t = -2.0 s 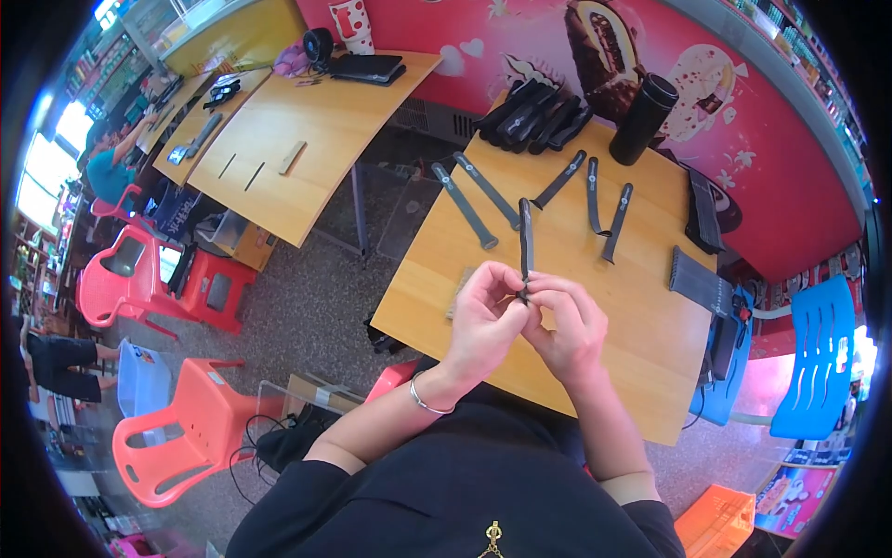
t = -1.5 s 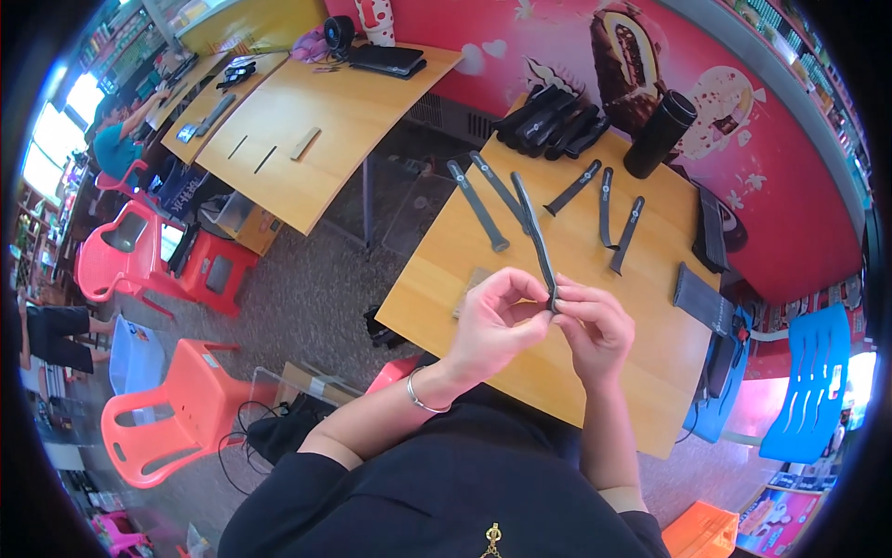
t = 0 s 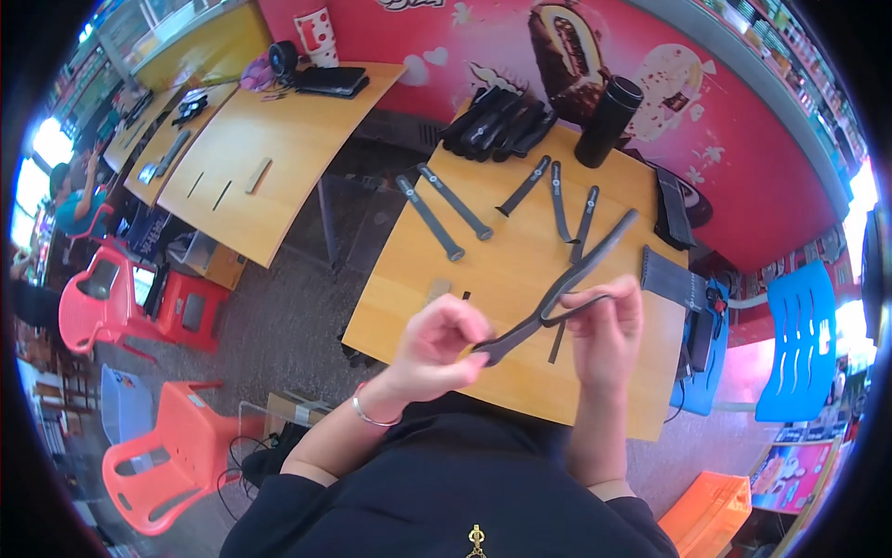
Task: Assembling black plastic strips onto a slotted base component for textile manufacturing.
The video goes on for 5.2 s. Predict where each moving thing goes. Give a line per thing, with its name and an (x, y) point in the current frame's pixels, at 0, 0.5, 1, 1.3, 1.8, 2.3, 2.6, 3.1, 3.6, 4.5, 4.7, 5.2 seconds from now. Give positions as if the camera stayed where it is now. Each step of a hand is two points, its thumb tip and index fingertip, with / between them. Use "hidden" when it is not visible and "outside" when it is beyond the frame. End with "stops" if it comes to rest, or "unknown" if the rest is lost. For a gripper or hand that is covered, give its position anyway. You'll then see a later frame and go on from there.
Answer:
black hook-and-loop strap with logo: (551, 297) (372, 221) (463, 214) (567, 258) (495, 258) (492, 258) (489, 253) (488, 247) (493, 243) (496, 243) (490, 240) (480, 252)
black hook-and-loop strap with logo: (571, 310) (679, 206) (624, 235) stops
left hand: (484, 355)/(469, 333) (298, 307)/(295, 291) (416, 290)/(399, 273) (509, 326)/(504, 308) (510, 336)/(512, 318) (506, 337)/(504, 315) (507, 335)/(505, 314) (508, 319)/(498, 289) (509, 317)/(497, 290) (505, 314)/(488, 287) (504, 313)/(483, 290) (504, 310)/(479, 296)
right hand: (604, 296)/(605, 288) (703, 235)/(701, 230) (628, 272)/(633, 251) (519, 333)/(534, 321) (524, 335)/(532, 324) (526, 331)/(526, 322) (526, 328)/(527, 320) (522, 318)/(527, 310) (522, 316)/(524, 308) (514, 313)/(521, 299) (515, 312)/(521, 299) (508, 309)/(516, 302)

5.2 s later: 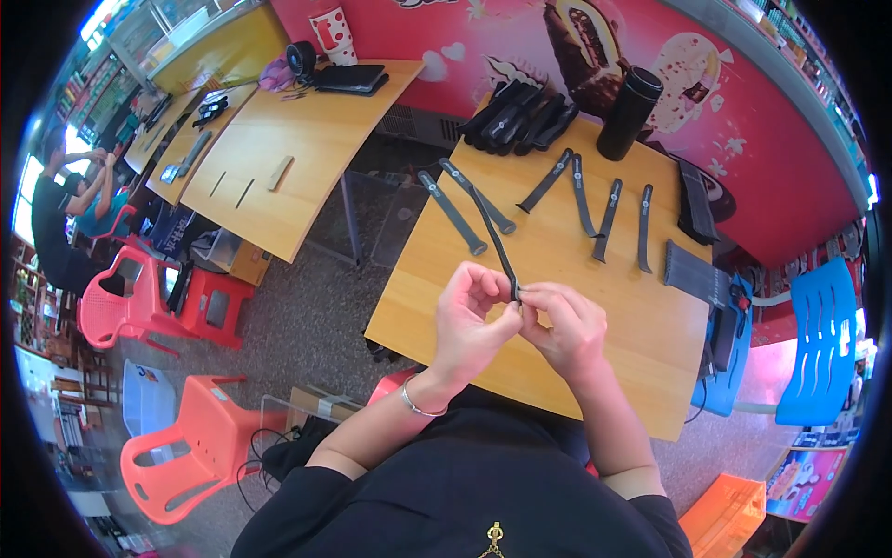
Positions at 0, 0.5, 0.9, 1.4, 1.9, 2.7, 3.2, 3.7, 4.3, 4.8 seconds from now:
black hook-and-loop strap with logo: (498, 244) (494, 257) (508, 247) (518, 240) (533, 247) (528, 245) (535, 239) (581, 318) (580, 295) (584, 318)
black hook-and-loop strap with logo: hidden hidden hidden hidden hidden hidden hidden (623, 301) (589, 322) (639, 330)
left hand: (523, 302)/(497, 288) (519, 303)/(497, 290) (538, 288)/(526, 271) (548, 292)/(541, 282) (546, 299)/(543, 287) (558, 307)/(554, 295) (562, 323)/(556, 314) (518, 357)/(510, 341) (536, 325)/(540, 321) (538, 334)/(546, 331)
right hand: (527, 301)/(534, 294) (538, 297)/(540, 290) (544, 293)/(550, 286) (557, 288)/(560, 287) (560, 293)/(563, 287) (590, 278)/(589, 277) (577, 305)/(581, 296) (673, 269)/(665, 267) (639, 308)/(647, 288) (623, 307)/(620, 287)

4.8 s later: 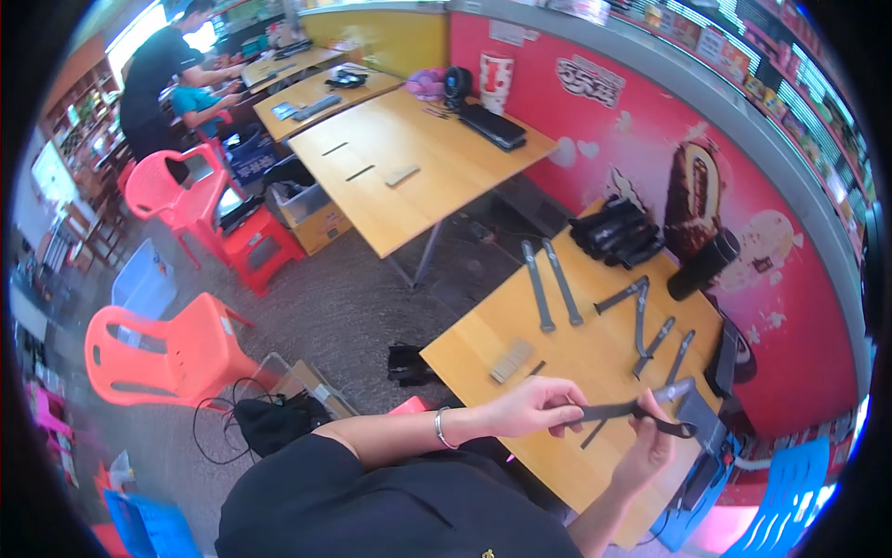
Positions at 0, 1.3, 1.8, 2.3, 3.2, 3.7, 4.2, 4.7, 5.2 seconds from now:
black hook-and-loop strap with logo: (620, 410) (596, 311) (558, 280) (549, 273) (591, 306) (656, 343) (608, 329) (608, 315) (579, 327)
black hook-and-loop strap with logo: (666, 425) (718, 450) (714, 420) (686, 358) (674, 344) stops
left hand: (582, 409)/(586, 410) (525, 341)/(531, 343) (501, 323)/(506, 328) (494, 318)/(497, 320) (528, 337)/(536, 338) (591, 383)/(611, 374) (583, 390)/(602, 364) (590, 396)/(609, 376) (599, 388)/(599, 369)
right hand: (649, 414)/(653, 397) (729, 464)/(733, 451) (712, 434)/(717, 423) (682, 374)/(686, 363) (690, 371)/(689, 357) (594, 407)/(614, 390) (591, 398)/(605, 391) (599, 399)/(605, 391) (602, 389)/(608, 390)

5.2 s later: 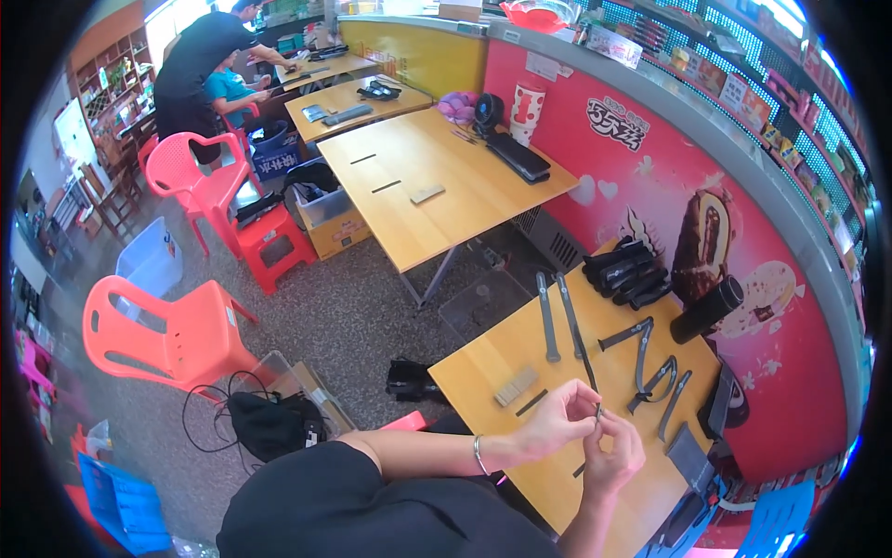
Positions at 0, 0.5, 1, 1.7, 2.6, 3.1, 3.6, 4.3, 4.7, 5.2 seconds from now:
black hook-and-loop strap with logo: (585, 357) (585, 359) (588, 368) (621, 372) (624, 399) (609, 422) (586, 421) (621, 372) (638, 376) (637, 429)
black hook-and-loop strap with logo: (624, 335) (624, 335) (624, 335) (624, 335) (624, 335) (624, 335) (627, 356) stops
left hand: (599, 417)/(601, 399) (602, 412)/(598, 402) (603, 413)/(599, 402) (613, 403)/(612, 403) (601, 428)/(604, 425) (573, 442)/(574, 440) (547, 442)/(548, 438) (541, 369)/(547, 369) (601, 412)/(604, 406) (579, 420)/(576, 418)
right hand: (602, 418)/(608, 419) (602, 416)/(618, 406) (597, 415)/(609, 414) (611, 409)/(619, 399) (609, 430)/(619, 426) (627, 432)/(633, 427) (615, 380)/(614, 376) (629, 378)/(627, 373) (593, 421)/(618, 412) (690, 437)/(682, 432)

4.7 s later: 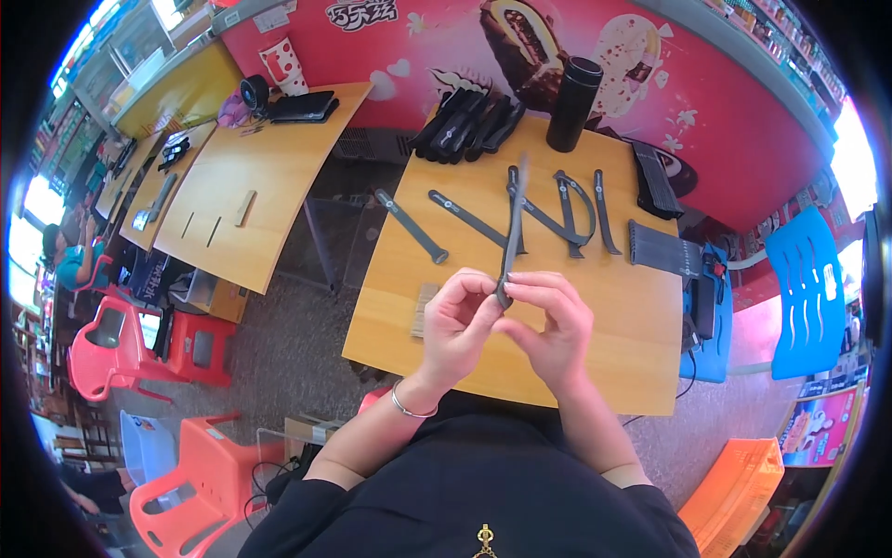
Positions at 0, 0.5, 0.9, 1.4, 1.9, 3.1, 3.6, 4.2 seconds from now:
black hook-and-loop strap with logo: (513, 233) (547, 297) (452, 344) (510, 351) (495, 362) stops
black hook-and-loop strap with logo: hidden (586, 279) (676, 297) (702, 305) (659, 325) stops
left hand: (502, 297)/(501, 289) (473, 329)/(468, 329) (326, 330)/(338, 342) (431, 305)/(439, 311) (439, 351)/(436, 351) (499, 286)/(503, 235) (498, 256)/(498, 234) (473, 487)/(470, 487)
right hand: (499, 313)/(517, 287) (633, 256)/(619, 256) (737, 284)/(731, 273) (707, 326)/(706, 325) (599, 289)/(606, 274) (560, 225)/(560, 225) (545, 254)/(549, 239) (563, 369)/(574, 352)

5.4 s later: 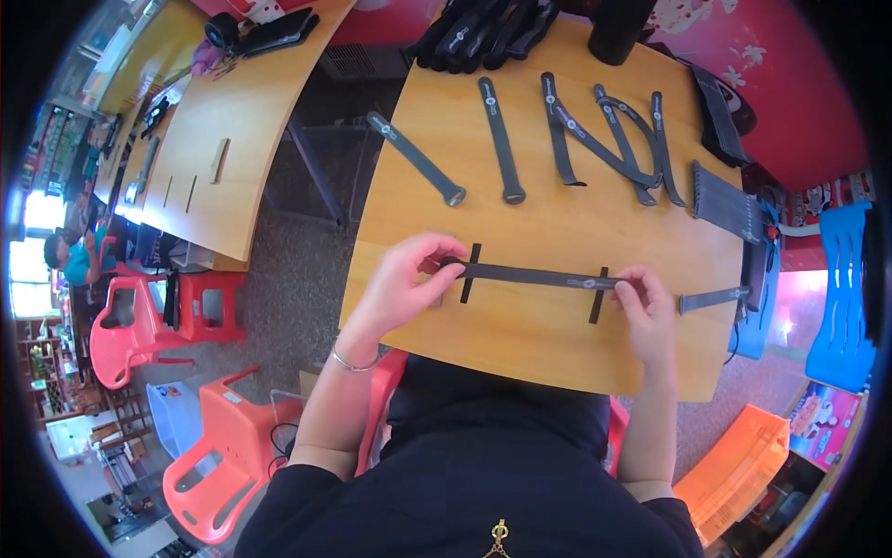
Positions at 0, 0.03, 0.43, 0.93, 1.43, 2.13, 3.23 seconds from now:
black hook-and-loop strap with logo: (531, 276) (535, 273) (537, 264) (548, 251) (540, 252) stops
left hand: (460, 265)/(462, 250) (464, 261)/(466, 247) (461, 249)/(467, 241) (470, 235)/(475, 223) (465, 238)/(467, 228) (465, 237)/(468, 225) (463, 235)/(463, 231)
right hand: (622, 282)/(622, 276) (628, 277)/(627, 271) (626, 269)/(625, 265) (630, 260)/(633, 254) (623, 260)/(625, 256) stops

